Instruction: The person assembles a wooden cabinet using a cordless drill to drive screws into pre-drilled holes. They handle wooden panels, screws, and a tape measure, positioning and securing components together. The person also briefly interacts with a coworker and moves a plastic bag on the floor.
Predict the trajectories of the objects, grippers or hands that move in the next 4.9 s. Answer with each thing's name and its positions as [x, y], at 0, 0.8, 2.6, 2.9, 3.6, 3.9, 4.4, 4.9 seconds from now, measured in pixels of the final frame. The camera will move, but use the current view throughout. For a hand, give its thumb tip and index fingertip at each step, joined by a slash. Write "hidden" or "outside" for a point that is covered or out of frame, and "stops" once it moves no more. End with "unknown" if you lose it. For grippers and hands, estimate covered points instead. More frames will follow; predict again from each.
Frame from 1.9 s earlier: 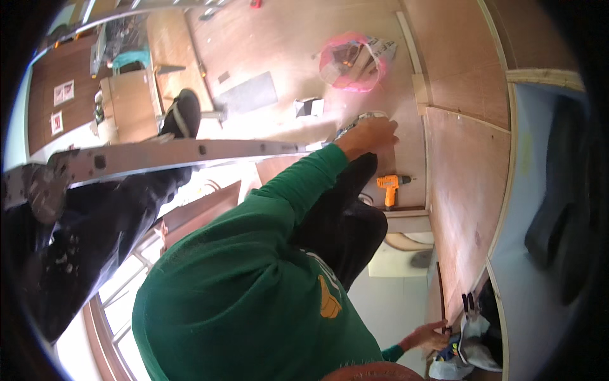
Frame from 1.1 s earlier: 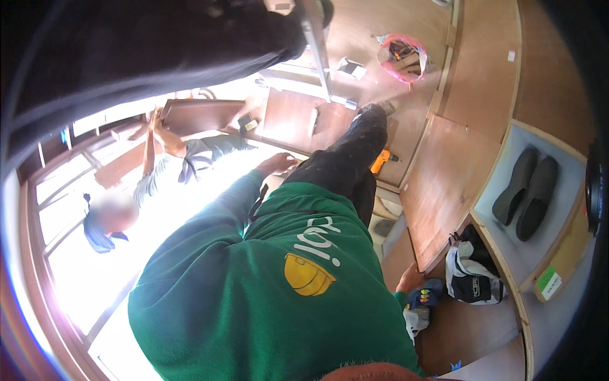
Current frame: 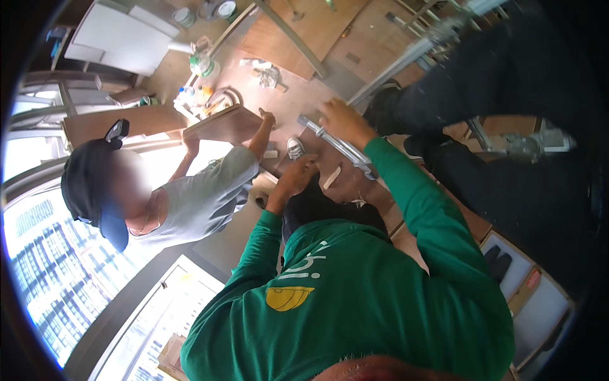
screwdriver with black and yellow handle: hidden hidden hidden [372, 48] [342, 76] [306, 52] [293, 7] [224, 40]
left hand: [318, 167]/[316, 157] [273, 143]/[272, 132] [245, 94]/[245, 93] [247, 90]/[247, 88] [257, 88]/[257, 86] [253, 95]/[252, 95] [229, 154]/[234, 158] [250, 167]/[258, 169]
right hand: [325, 124]/[326, 111] [351, 84]/[359, 84] [362, 43]/[365, 44] [367, 48]/[370, 44] [342, 74]/[340, 77] [305, 48]/[304, 53] [287, 6]/[293, 9] [224, 41]/[227, 41]

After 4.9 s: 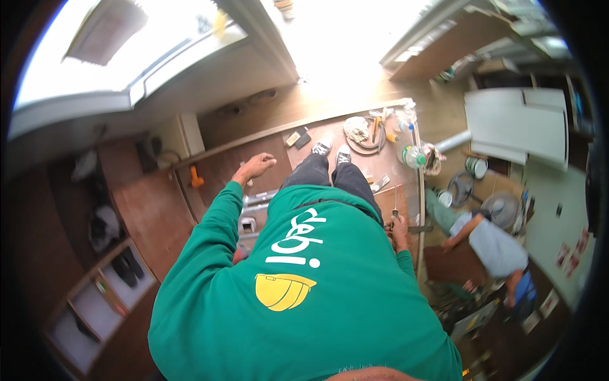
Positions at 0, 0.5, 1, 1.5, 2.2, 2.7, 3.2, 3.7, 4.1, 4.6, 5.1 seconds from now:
screwdriver with black and yellow handle: [395, 215] [413, 173] [332, 131] [213, 124] [106, 190] [101, 197] [102, 195] [101, 196] [100, 195] [101, 193] [99, 199]
left hand: [275, 161]/[272, 159] [267, 203]/[265, 200] [223, 219]/[224, 218] [210, 225]/[212, 224] [143, 207]/[147, 204] [120, 198]/[122, 198] [109, 195]/[109, 194] stops
right hand: [393, 215]/[392, 215] [412, 169]/[412, 174] [335, 131]/[342, 133] [214, 123]/[226, 121] [106, 188]/[105, 186] [100, 196]/[100, 193] [101, 194]/[101, 192] [99, 195]/[99, 194] [99, 194]/[98, 194] [100, 193]/[100, 190] [96, 197]/[98, 202]

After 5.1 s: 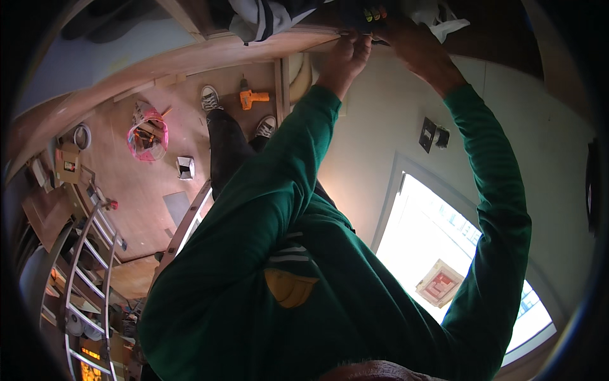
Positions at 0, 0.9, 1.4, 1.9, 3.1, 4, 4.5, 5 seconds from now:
screwdriver with black and yellow handle: [378, 40] [378, 39] [378, 46] [362, 39] [363, 39] [338, 129] [233, 112] [218, 118]
left hand: [351, 28]/[352, 28] [353, 30]/[356, 30] [343, 39]/[344, 32] [336, 37]/[330, 33] [332, 35]/[330, 34] [165, 149]/[165, 149] [162, 100]/[151, 101] [186, 114]/[189, 113]
right hand: [389, 43]/[375, 27] [393, 39]/[388, 28] [392, 51]/[396, 47] [381, 38]/[382, 39] [390, 43]/[394, 43] [334, 133]/[338, 136] [233, 118]/[238, 113] [200, 106]/[202, 113]

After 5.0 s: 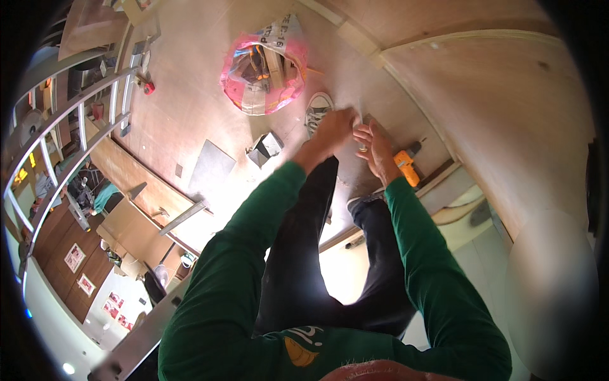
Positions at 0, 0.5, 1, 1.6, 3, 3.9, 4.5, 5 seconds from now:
thin wooden shim: [360, 116] [458, 269] [477, 317] [473, 351] [481, 344] [474, 349] [475, 356] [473, 355]
left hand: [352, 119]/[354, 119] [448, 285]/[457, 275] [469, 333]/[485, 326] [485, 354]/[481, 342] [490, 354]/[487, 345] [477, 343]/[479, 330] [483, 351]/[482, 340] [470, 351]/[467, 338]
right hand: [370, 123]/[358, 128] [474, 261]/[465, 258] [486, 304]/[480, 298] [480, 349]/[484, 343] [473, 342]/[469, 336] [460, 364]/[465, 360] [462, 371]/[468, 363] [461, 374]/[468, 364]

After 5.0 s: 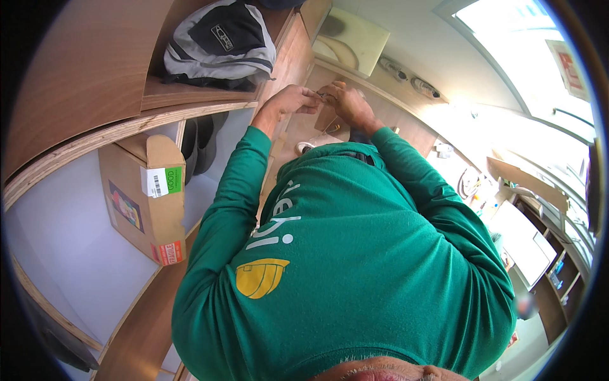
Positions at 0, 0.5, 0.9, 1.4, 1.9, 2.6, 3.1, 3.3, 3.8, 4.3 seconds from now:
left hand: [319, 100]/[320, 101] [322, 97]/[323, 101] [323, 111]/[327, 108] [291, 180]/[288, 182] [268, 226]/[266, 225] [336, 234]/[337, 239] [337, 236]/[337, 233] [332, 247]/[334, 247] [270, 298]/[271, 295] [261, 287]/[262, 283]
right hand: [326, 99]/[324, 94] [334, 99]/[331, 97] [322, 107]/[327, 106] [310, 80]/[314, 78] [275, 169]/[278, 160] [257, 157]/[258, 152] [263, 180]/[264, 174] [253, 195]/[255, 191] [225, 269]/[225, 265] [227, 275]/[224, 273]

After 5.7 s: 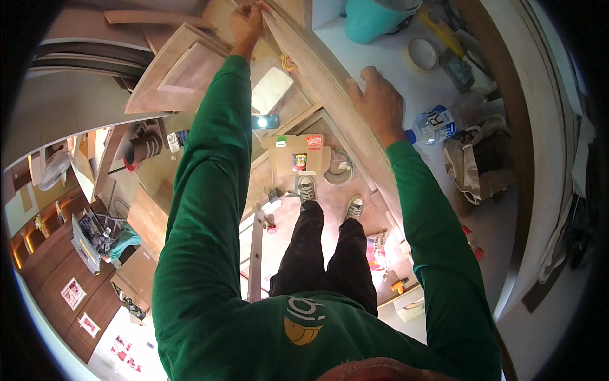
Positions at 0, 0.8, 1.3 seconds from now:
left hand: [257, 4]/[257, 7] [235, 22]/[235, 20] [249, 14]/[251, 20]

